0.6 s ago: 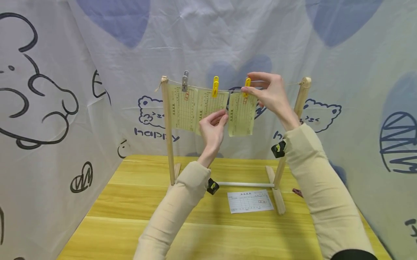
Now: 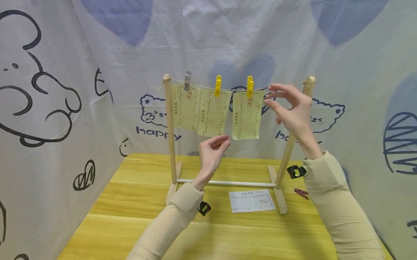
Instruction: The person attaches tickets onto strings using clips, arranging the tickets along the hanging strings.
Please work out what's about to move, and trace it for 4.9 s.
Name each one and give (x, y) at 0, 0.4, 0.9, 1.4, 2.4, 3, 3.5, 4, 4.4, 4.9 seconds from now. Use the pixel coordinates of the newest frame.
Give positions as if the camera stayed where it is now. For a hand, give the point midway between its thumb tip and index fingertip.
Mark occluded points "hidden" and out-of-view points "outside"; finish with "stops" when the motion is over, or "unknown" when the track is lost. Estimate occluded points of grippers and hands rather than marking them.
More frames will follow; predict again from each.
white paper ticket: (251, 201) (251, 201) (251, 201) (249, 203) (223, 208) (213, 210) stops
left hand: (227, 138) (235, 169) (248, 194) (244, 199) (223, 195) (214, 198) stops
right hand: (263, 97) (281, 135) (290, 180) (289, 189) (288, 191) (286, 190) (287, 190) (287, 190) (297, 191) (292, 193)

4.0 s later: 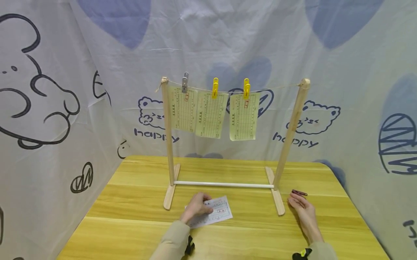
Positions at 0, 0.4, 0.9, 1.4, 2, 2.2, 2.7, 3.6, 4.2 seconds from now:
maroon clothespin: (300, 193) (300, 194) (297, 195) (290, 200) (290, 200) (290, 200) (292, 200) (293, 197) (293, 193)
right hand: (284, 191) (295, 192) (289, 194) (289, 195) (289, 197) (288, 198) (288, 198) (292, 191) (294, 189)

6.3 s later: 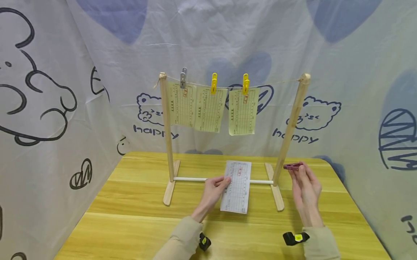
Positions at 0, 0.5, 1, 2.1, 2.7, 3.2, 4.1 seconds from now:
white paper ticket: (236, 187) (243, 183) (251, 177) (263, 150) (270, 137) (273, 128) (276, 118)
maroon clothespin: (292, 167) (293, 160) (292, 151) (293, 118) (294, 103) (294, 89) (286, 76)
left hand: (229, 176) (235, 173) (242, 167) (251, 142) (257, 130) (260, 121) (262, 112)
right hand: (294, 162) (295, 155) (294, 145) (293, 114) (294, 98) (292, 85) (282, 68)

